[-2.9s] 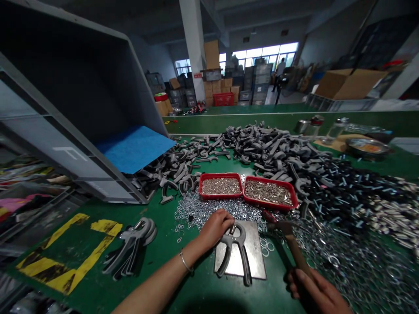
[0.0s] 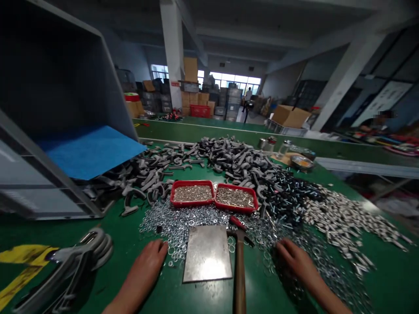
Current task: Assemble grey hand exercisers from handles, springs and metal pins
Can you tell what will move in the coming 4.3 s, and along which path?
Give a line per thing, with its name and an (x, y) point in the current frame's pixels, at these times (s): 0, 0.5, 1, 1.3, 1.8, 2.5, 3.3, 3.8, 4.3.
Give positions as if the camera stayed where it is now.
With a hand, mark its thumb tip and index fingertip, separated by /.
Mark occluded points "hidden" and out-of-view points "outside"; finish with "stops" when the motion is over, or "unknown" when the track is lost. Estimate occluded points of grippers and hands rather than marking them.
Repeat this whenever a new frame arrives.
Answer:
metal coil spring: hidden hidden hidden hidden (247, 227) outside (211, 301) (213, 272) (215, 250)
left hand: (155, 255)/(167, 248) (172, 248)/(177, 245) (159, 272)/(164, 272) (161, 282)/(165, 284) (180, 260)/(178, 266) outside/(199, 313) (208, 304)/(207, 299) (174, 286)/(180, 277) (135, 203)/(145, 194)
right hand: (276, 245)/(277, 253) (270, 225)/(271, 227) unknown

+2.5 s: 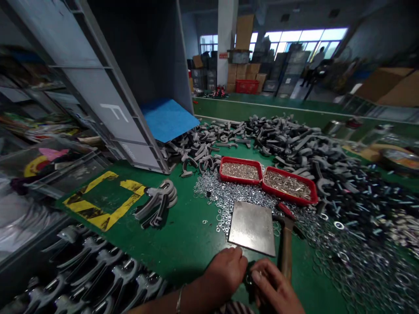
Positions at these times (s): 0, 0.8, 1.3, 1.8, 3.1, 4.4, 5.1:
metal coil spring: (249, 278) (261, 268) (264, 246) (266, 228) (232, 239) (235, 223) (244, 223)
grey exerciser handle with adjuster housing: hidden hidden hidden (200, 162) (233, 264) (240, 236) (253, 241)
left hand: (240, 272)/(241, 270) (259, 268)/(255, 264) (227, 241)/(231, 237) (193, 169)/(200, 164) (233, 247)/(238, 248) (240, 226)/(240, 220) (257, 230)/(258, 232)
right hand: (256, 276)/(253, 280) (267, 265)/(262, 269) unknown

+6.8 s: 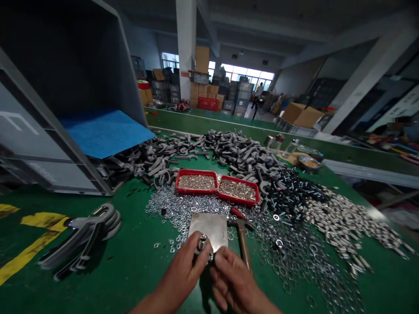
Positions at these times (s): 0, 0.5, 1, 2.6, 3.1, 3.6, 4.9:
wooden-handled hammer: (244, 248) (244, 248) (244, 248) (244, 248) (244, 248) (247, 248) (253, 243)
metal coil spring: (202, 242) (198, 243) (188, 242) (212, 242) (215, 228) stops
grey exerciser handle with adjuster housing: (205, 255) (200, 260) (190, 261) (213, 257) (213, 227) (213, 227) (206, 235)
black-knobbed adjusting screw: (212, 258) (210, 262) (208, 260) (212, 261) (209, 252) (207, 245) (207, 245)
left hand: (211, 246)/(210, 249) (204, 247)/(205, 253) (195, 248)/(198, 256) (214, 245)/(217, 246) (235, 187)/(236, 188) (234, 189)/(237, 189) (209, 224)/(209, 227)
right hand: (218, 258)/(217, 265) (208, 263)/(207, 274) (198, 278)/(202, 276) (217, 254)/(205, 280) unknown

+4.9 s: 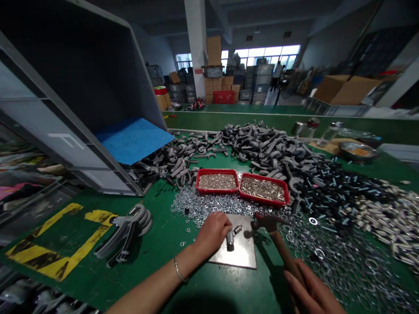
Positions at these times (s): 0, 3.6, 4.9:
metal coil spring: (238, 229) (232, 250) (236, 284)
grey exerciser handle with adjuster housing: (229, 239) (222, 280) (232, 296)
grey curved exerciser handle: hidden (185, 231) (225, 278)
left hand: (231, 226)/(231, 229) (190, 236)/(196, 236) outside/(224, 281)
right hand: (283, 272)/(278, 261) (223, 255)/(220, 265) (223, 285)/(220, 281)

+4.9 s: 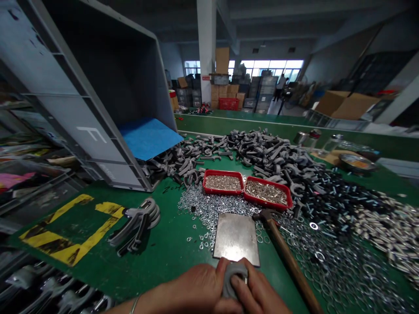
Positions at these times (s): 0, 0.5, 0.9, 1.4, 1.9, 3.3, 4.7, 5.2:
wooden-handled hammer: (285, 251) (285, 251) (285, 251) (285, 251) (285, 251) (265, 242) (276, 249) (276, 249)
metal coil spring: (241, 278) (241, 232) (241, 232) (241, 232) (241, 231) hidden (233, 225) (232, 225)
grey exerciser handle with adjuster housing: (236, 290) (233, 250) (233, 250) (233, 252) (233, 251) (239, 244) (230, 242) (229, 242)
grey curved exerciser handle: (230, 272) (223, 237) (223, 237) (235, 225) (234, 220) (250, 243) (244, 248) (242, 247)
red-handled pick tool: hidden hidden hidden hidden hidden (267, 221) (254, 214) (249, 219)
left hand: (236, 303)/(231, 274) (249, 200)/(248, 201) unknown
right hand: (232, 275)/(227, 273) (261, 194)/(261, 197) (261, 191)/(257, 190) (268, 199)/(266, 200) (246, 221)/(248, 228) (263, 247)/(265, 255) (246, 217)/(246, 220) (241, 224)/(240, 225)

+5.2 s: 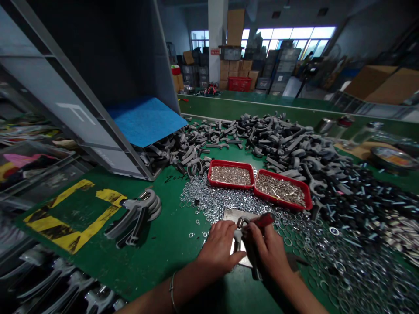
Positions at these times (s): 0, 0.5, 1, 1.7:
red-handled pick tool: (262, 222) (274, 207) hidden hidden
left hand: (244, 254)/(240, 227) (245, 255)/(241, 228) (226, 171)/(226, 171) (221, 171)/(223, 173)
right hand: (251, 227)/(250, 227) (269, 208)/(262, 215) (267, 191)/(263, 196) (235, 172)/(236, 169)

